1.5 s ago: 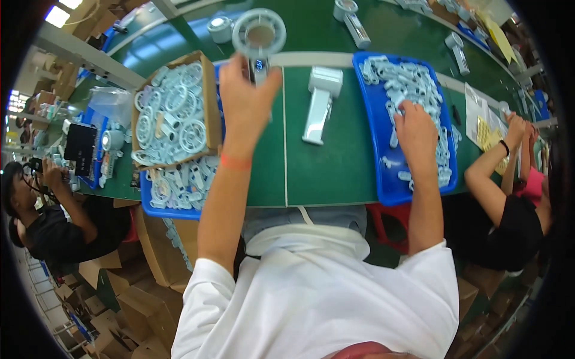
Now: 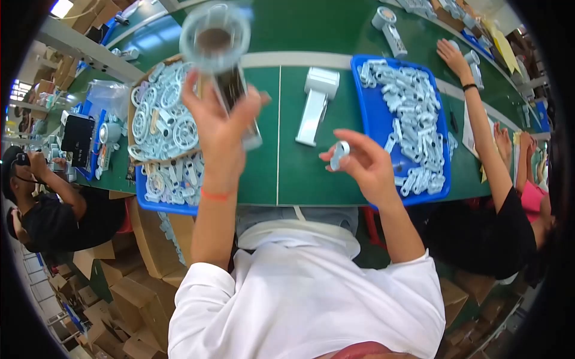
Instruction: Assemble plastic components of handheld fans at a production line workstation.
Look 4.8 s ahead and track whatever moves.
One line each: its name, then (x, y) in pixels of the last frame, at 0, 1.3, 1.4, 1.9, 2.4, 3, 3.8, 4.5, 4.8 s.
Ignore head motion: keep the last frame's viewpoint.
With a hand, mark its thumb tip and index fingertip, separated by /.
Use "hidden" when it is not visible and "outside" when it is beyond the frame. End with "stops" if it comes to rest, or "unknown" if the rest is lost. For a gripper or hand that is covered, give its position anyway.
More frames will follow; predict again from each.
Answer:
light blue handheld fan: (225, 72) (302, 149) (302, 147) (306, 145) (292, 146) (279, 162) (280, 170) (272, 152) (289, 150)
small light blue handle cover: (339, 155) (310, 174) (309, 172) (314, 168) (315, 178) (323, 175) (333, 162) (314, 181) (304, 179)
left hand: (259, 91)/(239, 71) (312, 186)/(288, 145) (313, 185)/(289, 143) (321, 191)/(289, 141) (312, 189)/(293, 150) (305, 195)/(287, 159) (288, 198)/(276, 173) (292, 191)/(277, 154) (311, 201)/(281, 154)
right hand: (340, 161)/(334, 137) (311, 177)/(316, 169) (310, 177)/(317, 168) (311, 176)/(313, 162) (316, 185)/(315, 167) (326, 179)/(320, 163) (334, 163)/(329, 150) (315, 182)/(311, 160) (306, 180)/(307, 164)

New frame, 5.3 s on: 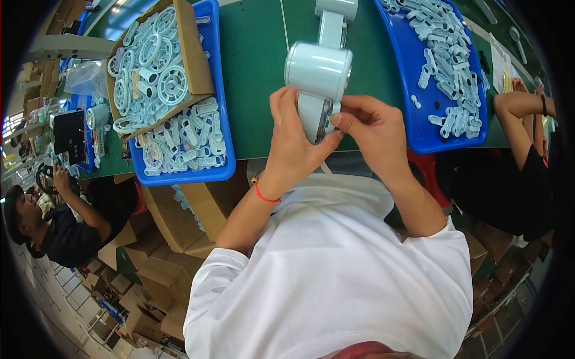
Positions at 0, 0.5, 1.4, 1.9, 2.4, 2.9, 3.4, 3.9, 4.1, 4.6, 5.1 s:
light blue handheld fan: (316, 87) (318, 89) (336, 89) (355, 111) (318, 113) (325, 115) (325, 116) (307, 125) (336, 79) (344, 83) (404, 119)
small light blue handle cover: (332, 117) (333, 117) hidden hidden hidden hidden hidden hidden (347, 111) hidden hidden
left hand: (335, 133)/(300, 85) (330, 133)/(299, 88) (345, 138)/(327, 88) (297, 145)/(295, 137) (319, 129)/(322, 101) (324, 134)/(330, 101) (326, 131)/(331, 103) (312, 139)/(270, 98) (342, 154)/(291, 92) (339, 138)/(316, 81) (316, 127)/(292, 96)
right hand: (336, 118)/(334, 100) (333, 116)/(340, 108) (322, 116)/(322, 82) (321, 116)/(322, 89) (344, 131)/(330, 99) (349, 129)/(334, 100) (347, 132)/(335, 105) (330, 139)/(317, 90) (330, 126)/(321, 80) (345, 130)/(330, 75) (350, 122)/(359, 103)

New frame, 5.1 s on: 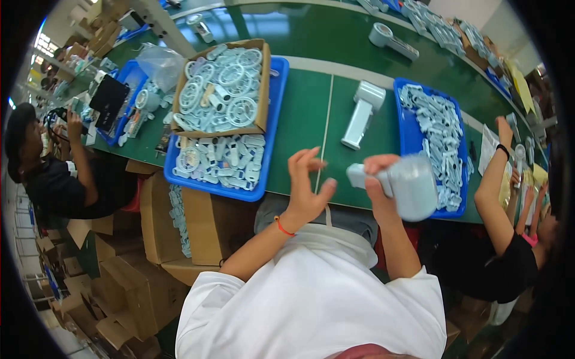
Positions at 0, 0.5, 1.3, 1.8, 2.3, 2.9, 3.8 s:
light blue handheld fan: (400, 183) (362, 173) (332, 172) (334, 136) (340, 25) (362, 37) (362, 37)
light blue handheld fan: (200, 28) (200, 28) (200, 28) (200, 28) (200, 28) (253, 19) (306, 156)
small light blue handle cover: hidden hidden hidden (343, 155) (338, 34) (356, 26) hidden
small light blue handle cover: hidden hidden hidden hidden hidden (424, 157) (355, 167)
left hand: (333, 182)/(324, 153) (339, 214)/(345, 214) (335, 185)/(344, 167) (347, 164)/(330, 135) (342, 46)/(329, 34) (259, 27)/(241, 34) (319, 171)/(301, 149)
right hand: (363, 177)/(372, 166) (342, 182)/(351, 163) (346, 188)/(351, 169) (345, 178)/(353, 148) (417, 156)/(415, 145) (426, 156)/(421, 143) (357, 176)/(357, 164)

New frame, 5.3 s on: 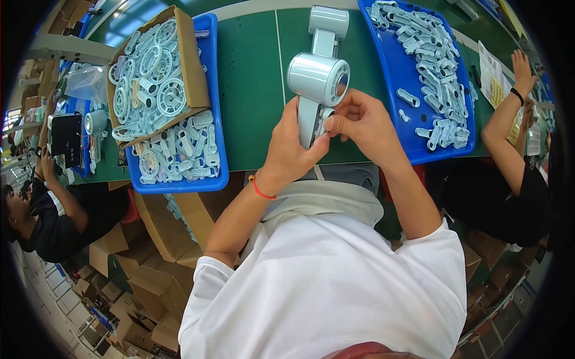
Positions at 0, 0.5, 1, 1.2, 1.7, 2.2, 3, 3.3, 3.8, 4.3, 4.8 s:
light blue handheld fan: (315, 94) (324, 105) (334, 105) (330, 129) (289, 149) (298, 157) (295, 155) (294, 150) (271, 113) (276, 58) outside
small light blue handle cover: (325, 121) (324, 132) hidden hidden hidden hidden hidden hidden (320, 106) (299, 97) outside
small light blue handle cover: (408, 98) (408, 98) (408, 98) (408, 98) (408, 98) (408, 98) (408, 98) (408, 98) (408, 98) (408, 98) (378, 106)
left hand: (323, 138)/(304, 98) (328, 145)/(328, 117) (335, 155)/(300, 102) (281, 128)/(277, 117) (319, 159)/(312, 125) (302, 144)/(305, 122) (310, 149)/(306, 124) (310, 150)/(306, 122) (324, 142)/(311, 96) (324, 91)/(302, 69) outside
right hand: (322, 122)/(327, 106) (329, 124)/(322, 99) (322, 132)/(326, 98) (323, 124)/(328, 110) (315, 141)/(298, 115) (324, 148)/(314, 118) (326, 149)/(318, 126) (327, 146)/(319, 123) (329, 136)/(313, 111) (332, 133)/(337, 91) (409, 97)/(401, 75)

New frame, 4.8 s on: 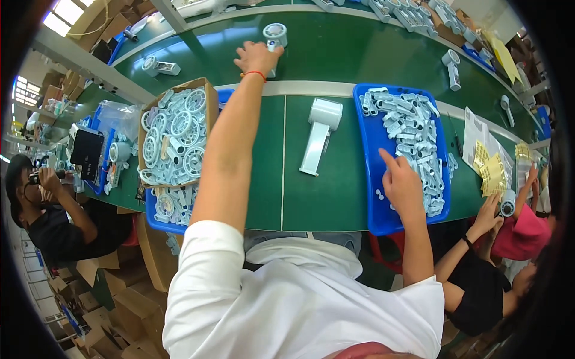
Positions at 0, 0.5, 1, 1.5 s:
light blue handheld fan: (274, 45) (285, 97) (285, 97) hidden
light blue handheld fan: (320, 131) (314, 128) (286, 182) (306, 175)
small light blue handle cover: (358, 183) (333, 189) (308, 195) (316, 192)
left hand: (277, 48)/(256, 49) (316, 146)/(301, 128) (298, 204)/(293, 169) (322, 210)/(298, 163)
right hand: (388, 173)/(382, 155) (343, 194)/(338, 186) (312, 196)/(310, 181) (319, 194)/(322, 183)

